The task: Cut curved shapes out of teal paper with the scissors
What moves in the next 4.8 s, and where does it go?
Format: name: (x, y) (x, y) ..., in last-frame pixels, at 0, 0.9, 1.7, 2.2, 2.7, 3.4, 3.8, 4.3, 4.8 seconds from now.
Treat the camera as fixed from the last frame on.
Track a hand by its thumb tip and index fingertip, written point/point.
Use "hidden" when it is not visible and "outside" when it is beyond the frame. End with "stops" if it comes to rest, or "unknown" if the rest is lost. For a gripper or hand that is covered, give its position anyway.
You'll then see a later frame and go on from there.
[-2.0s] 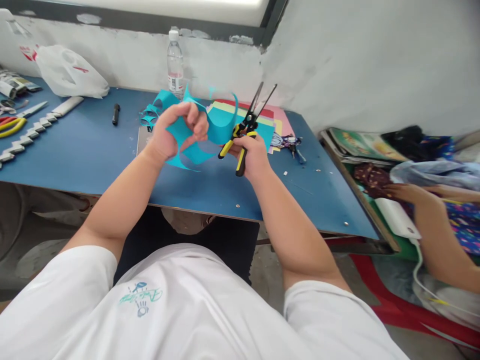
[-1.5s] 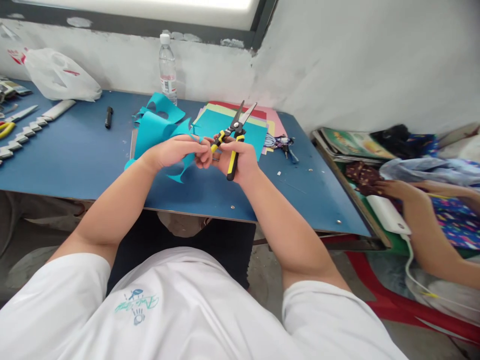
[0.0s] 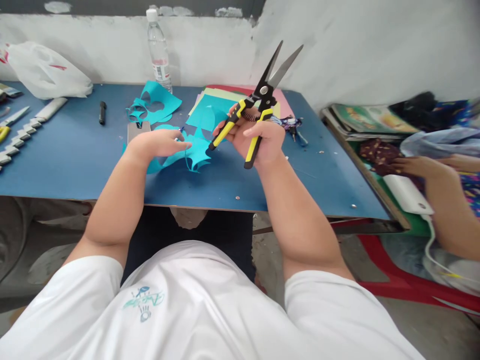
black and yellow scissors: (261, 97) (308, 90) (340, 51) outside outside (355, 27) (229, 94) (243, 88) hidden
teal paper sheet with circular cutouts: (184, 148) (210, 151) (228, 178) (237, 134) (231, 132) (200, 110) (194, 90) (207, 111) (218, 122)
right hand: (242, 122)/(236, 112) (311, 119)/(285, 110) (352, 89)/(304, 70) outside (372, 23)/outside (324, 74)/(308, 71) (208, 124)/(212, 115) (225, 100)/(216, 109) unknown

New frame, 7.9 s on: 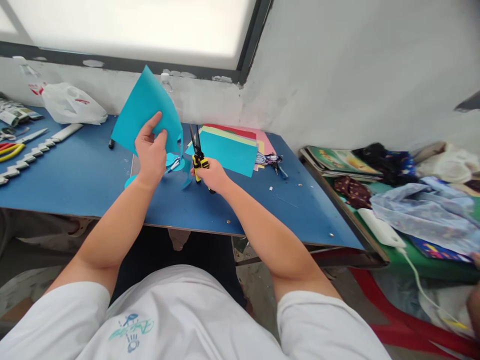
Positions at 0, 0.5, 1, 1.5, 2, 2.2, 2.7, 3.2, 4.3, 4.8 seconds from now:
teal paper sheet with circular cutouts: (149, 115) (156, 105) (143, 100) (158, 107) (172, 115) (173, 116) (175, 115) (174, 118) (177, 118) (179, 114)
left hand: (169, 127)/(161, 116) (176, 128)/(164, 111) (165, 121)/(152, 105) (176, 127)/(165, 115) (187, 134)/(182, 127) (188, 135)/(185, 133) (192, 136)/(187, 133) (194, 136)/(191, 135) (197, 139)/(191, 140) (198, 141)/(193, 142)

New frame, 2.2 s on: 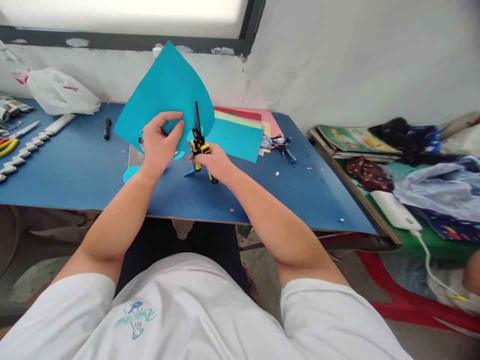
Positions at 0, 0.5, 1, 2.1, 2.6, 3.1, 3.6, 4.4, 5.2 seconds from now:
teal paper sheet with circular cutouts: (166, 98) (167, 97) (166, 99) (170, 99) (171, 95) (171, 95) (170, 94) (169, 93) (159, 88)
left hand: (184, 119)/(180, 117) (188, 120)/(182, 117) (190, 119)/(187, 119) (193, 123)/(188, 125) (194, 125)/(190, 127) (195, 125)/(189, 127) (194, 126)/(189, 127) (192, 127)/(190, 125) (188, 132)/(188, 132)

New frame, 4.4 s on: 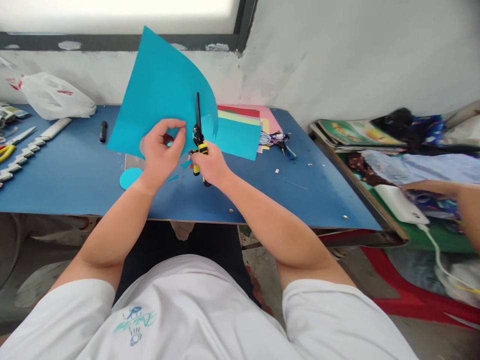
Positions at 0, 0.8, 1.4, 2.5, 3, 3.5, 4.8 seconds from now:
teal paper sheet with circular cutouts: (161, 94) (149, 90) (147, 94) (145, 94) (148, 93) (147, 92) (144, 90)
left hand: (186, 128)/(185, 126) (180, 133)/(182, 133) (179, 143)/(180, 132) (171, 140)/(177, 127) (172, 137)/(181, 129) (172, 139)/(179, 129) (169, 141)/(177, 128)
right hand: (189, 157)/(192, 156) (189, 163)/(195, 161) (187, 169)/(192, 167) (182, 166)/(184, 161) (185, 165)/(187, 163) (182, 162)/(187, 163) (187, 165)/(190, 163)

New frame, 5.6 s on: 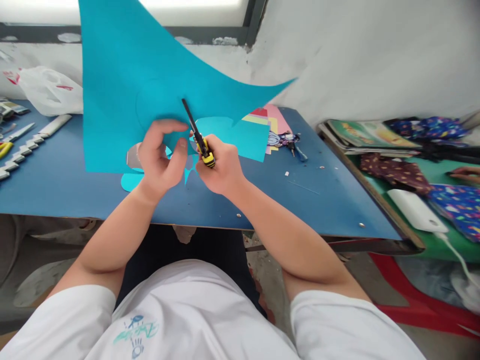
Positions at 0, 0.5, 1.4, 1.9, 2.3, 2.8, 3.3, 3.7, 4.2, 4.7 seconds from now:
black and yellow scissors: (199, 142) (200, 140) (196, 143) (195, 141) (194, 145) (197, 157) (205, 173) (208, 184) (202, 206) (205, 201)
teal paper sheet with circular cutouts: (154, 90) (144, 99) (163, 98) (141, 92) (130, 107) (137, 114) (137, 104) (137, 92) (105, 137) (140, 148)
left hand: (187, 139)/(188, 134) (180, 134)/(181, 133) (180, 127)/(179, 116) (173, 123)/(163, 103) (182, 124)/(160, 104) (185, 126)/(166, 108) (193, 135)/(179, 109) (171, 141)/(175, 134) (169, 189)/(140, 168) (179, 195)/(166, 168)
right hand: (198, 163)/(203, 157) (196, 155)/(202, 150) (191, 164)/(195, 157) (183, 157)/(202, 145) (178, 159)/(203, 150) (180, 170)/(204, 162) (197, 202)/(203, 178) (195, 214)/(196, 193) (192, 233)/(188, 208) (191, 231)/(185, 202)

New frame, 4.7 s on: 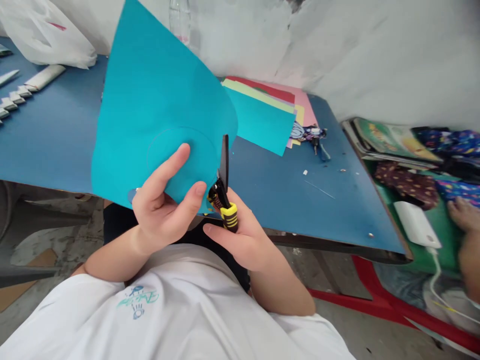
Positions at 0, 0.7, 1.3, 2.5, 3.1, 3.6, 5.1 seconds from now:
teal paper sheet with circular cutouts: (159, 115) (158, 121) (175, 123) (151, 121) (156, 124) (160, 127) (166, 126)
left hand: (200, 185)/(192, 149) (202, 197)/(193, 162) (206, 194)/(191, 156) (200, 196)/(177, 159) (203, 196)/(181, 157) (207, 202)/(182, 159) (206, 194)/(183, 154)
right hand: (201, 224)/(198, 191) (198, 225)/(192, 194) (201, 220)/(197, 190) (201, 228)/(189, 205) (201, 222)/(197, 210) (200, 221)/(197, 210) (205, 209)/(204, 207)

